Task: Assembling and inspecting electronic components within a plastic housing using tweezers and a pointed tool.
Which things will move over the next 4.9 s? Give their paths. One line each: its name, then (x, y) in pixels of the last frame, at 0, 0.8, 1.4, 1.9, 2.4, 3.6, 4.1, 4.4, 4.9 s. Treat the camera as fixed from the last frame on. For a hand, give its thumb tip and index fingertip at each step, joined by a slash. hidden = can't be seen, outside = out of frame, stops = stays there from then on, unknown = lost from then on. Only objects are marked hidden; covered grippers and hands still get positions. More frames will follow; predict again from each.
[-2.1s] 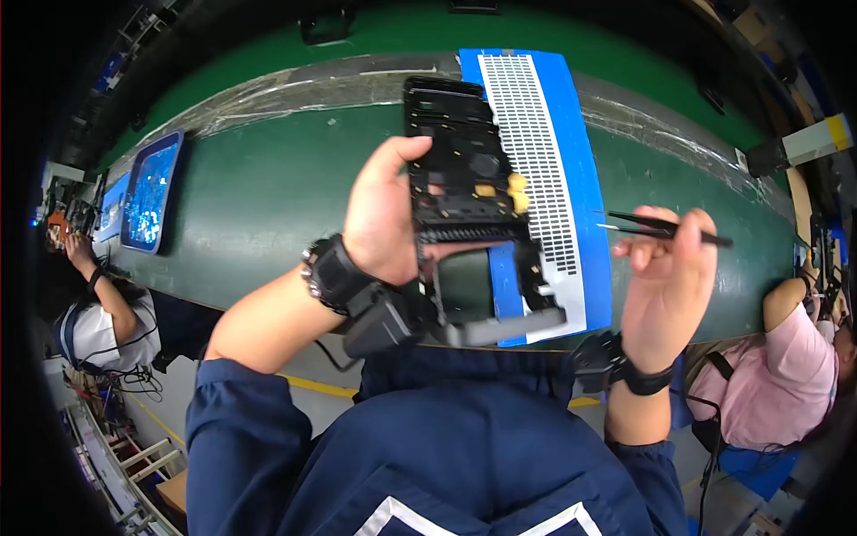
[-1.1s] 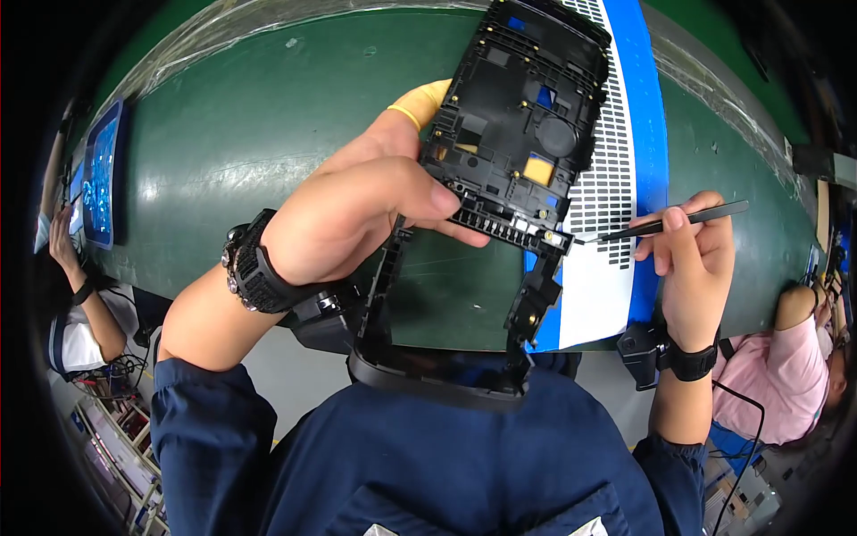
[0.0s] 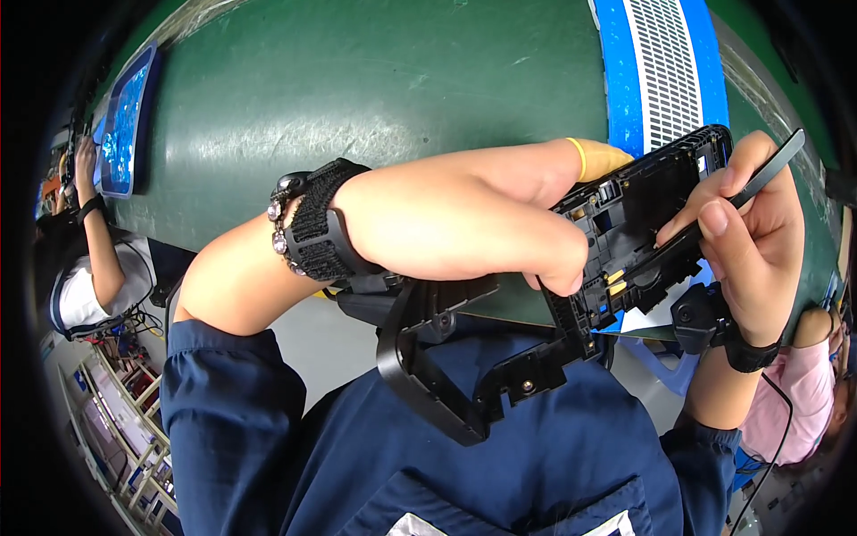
black tweezers: (716, 214) (701, 205) (721, 216) (775, 134) (772, 124) (827, 147) (823, 352) (744, 263) (740, 244)
black plastic housing: (583, 275) (575, 273) (582, 262) outside hidden hidden hidden hidden hidden
black plastic housing: hidden hidden hidden hidden hidden (750, 168) (686, 140) (607, 138) (611, 200)
left hand: (591, 258)/(626, 186) (593, 251)/(621, 198) (593, 248)/(635, 194) outside unknown
right hand: (712, 191)/(727, 170) (698, 173)/(713, 158) (717, 192)/(735, 175) (796, 139)/(781, 136) (785, 123)/(771, 123) (841, 183)/(829, 159) (831, 400)/(846, 348) (754, 258)/(759, 252) (744, 235)/(751, 232)

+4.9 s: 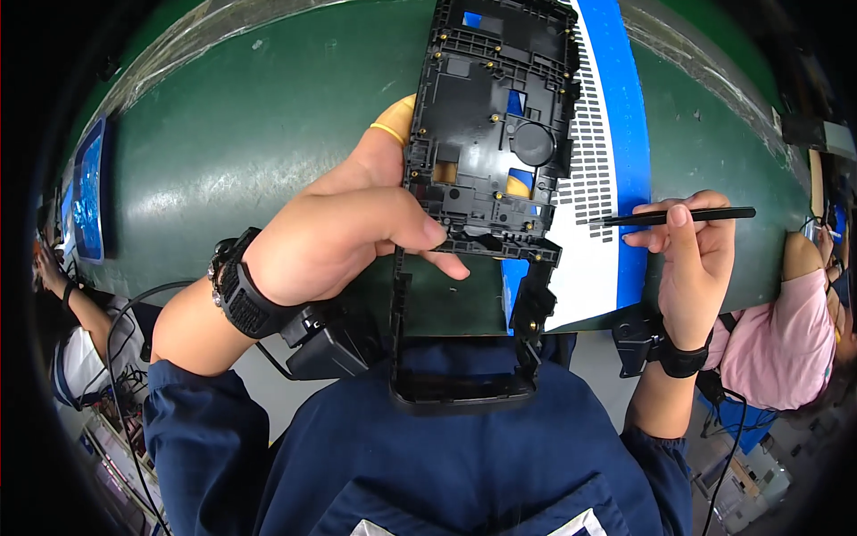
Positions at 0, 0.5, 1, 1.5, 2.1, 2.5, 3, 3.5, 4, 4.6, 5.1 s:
black tweezers: (674, 217) (677, 217) (675, 210) (677, 209) (642, 227) (625, 232) (607, 223) (611, 226) (618, 236) (615, 232) (603, 235)
black plastic housing: (485, 208) (492, 232) (491, 229) (494, 229) (493, 303) (481, 309) (473, 304) (475, 310) (477, 317) (484, 315) (476, 316)
left hand: (426, 229)/(456, 98) (463, 264)/(477, 114) (460, 259)/(476, 101) (466, 257)/(477, 103) (457, 361)/(533, 172) (466, 348)/(541, 228) (461, 337)/(524, 231) (473, 344)/(540, 224) (468, 349)/(546, 228) (457, 366)/(535, 203) (452, 367)/(530, 210)
right hand: (676, 207)/(685, 201) (682, 205)/(687, 203) (679, 195)/(685, 190) (676, 195)/(685, 188) (636, 206)/(660, 170) (623, 211)/(649, 174) (604, 202)/(628, 170) (604, 212)/(631, 176) (621, 212)/(646, 175) (616, 209)/(636, 173) (604, 214)/(625, 177)

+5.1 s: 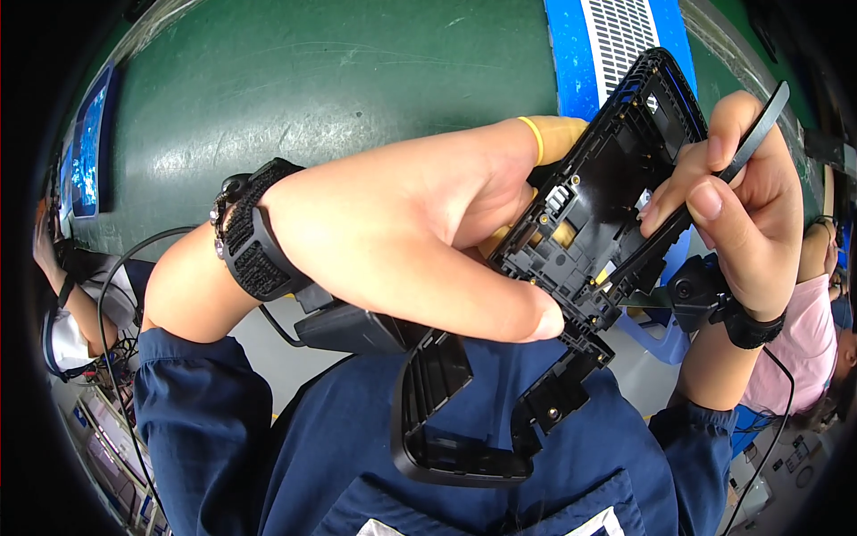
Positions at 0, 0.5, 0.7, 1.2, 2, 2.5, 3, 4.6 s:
black tweezers: (695, 196) (696, 189) (694, 193) (776, 192) (736, 90) (749, 103) (817, 140) (720, 185)
black plastic housing: (560, 272) (563, 272) (564, 272) (586, 249) hidden hidden hidden hidden
right hand: (701, 174)/(715, 144) (698, 165)/(710, 141) (699, 177)/(709, 146) (790, 190)/(789, 155) (753, 82)/(746, 85) (765, 95)/(760, 94) (827, 146)/(814, 124) (726, 172)/(733, 168)

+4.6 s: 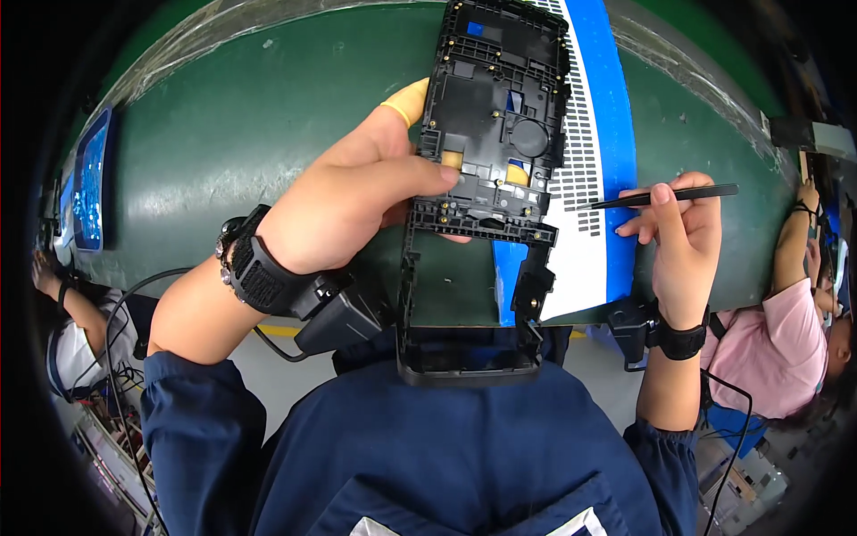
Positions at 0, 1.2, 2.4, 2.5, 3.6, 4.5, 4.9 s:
black tweezers: (656, 198) (625, 234) (667, 214) (696, 210) (685, 95) (673, 190) (655, 208)
black plastic housing: (485, 194) (483, 299) (479, 279) (482, 281) hidden hidden hidden
black plastic housing: hidden hidden hidden hidden hidden (295, 151) (359, 96)
left hand: (453, 175)/(467, 92) (467, 336)/(541, 191) (475, 333)/(563, 181) (476, 334)/(574, 162) outside outside/(372, 80) (294, 21)/(343, 21)
right hand: (659, 185)/(669, 179) (622, 223)/(647, 179) (687, 189)/(700, 154) (720, 172)/(722, 142) (706, 90)/(693, 91) (689, 175)/(681, 175) (658, 197)/(665, 196)

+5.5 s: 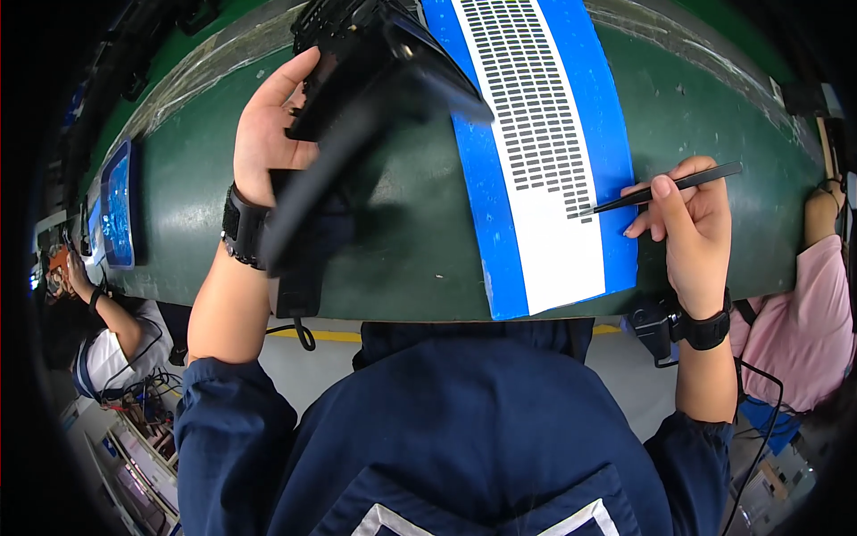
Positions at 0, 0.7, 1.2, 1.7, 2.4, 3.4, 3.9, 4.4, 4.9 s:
black tweezers: (663, 190) (646, 155) (559, 165) (542, 178) (535, 175) (547, 176) (547, 181) (549, 187) (542, 186)
black plastic housing: (362, 107) (447, 251) (439, 268) (433, 272) (425, 268) (438, 270) stops
left hand: (291, 76)/(333, 52) (419, 290)/(498, 132) (419, 305)/(512, 154) (410, 312)/(508, 150) (424, 291)/(507, 169) (432, 298)/(518, 155) (427, 311)/(518, 154) (446, 300)/(523, 177) (429, 299)/(507, 169)
right hand: (658, 177)/(670, 176) (674, 89)/(673, 77) (540, 141)/(569, 114) (525, 147)/(555, 112) (518, 140)/(544, 102) (530, 141)/(554, 106) (535, 147)/(554, 109) (537, 151)/(556, 120) (529, 152)/(545, 119)

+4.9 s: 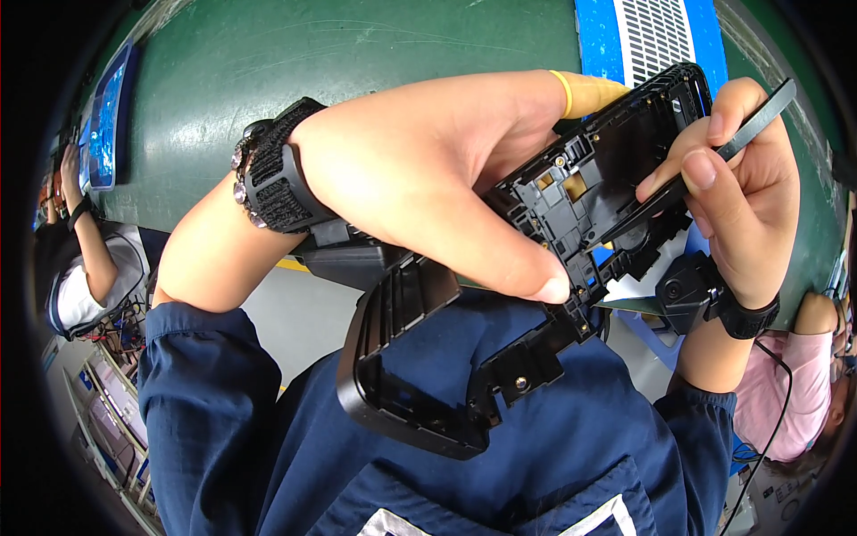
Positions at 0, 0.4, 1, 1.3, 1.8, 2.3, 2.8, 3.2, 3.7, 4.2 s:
black tweezers: (691, 178) (789, 155) (806, 181) (779, 139) (833, 227) (700, 257) (739, 307) (783, 248) (729, 48) (725, 63)
black plastic housing: (554, 245) (582, 230) hidden hidden hidden hidden hidden hidden hidden hidden
left hand: (550, 280)/(642, 140) (569, 302)/(660, 110) unknown
right hand: (695, 139)/(710, 110) (825, 134)/(810, 115) (805, 170)/(814, 157) (779, 137)/(784, 124) (846, 228)/(843, 218) (715, 252)/(702, 243) (758, 310)/(750, 304) (811, 247)/(798, 245) (755, 49)/(738, 47) (757, 54)/(743, 49)

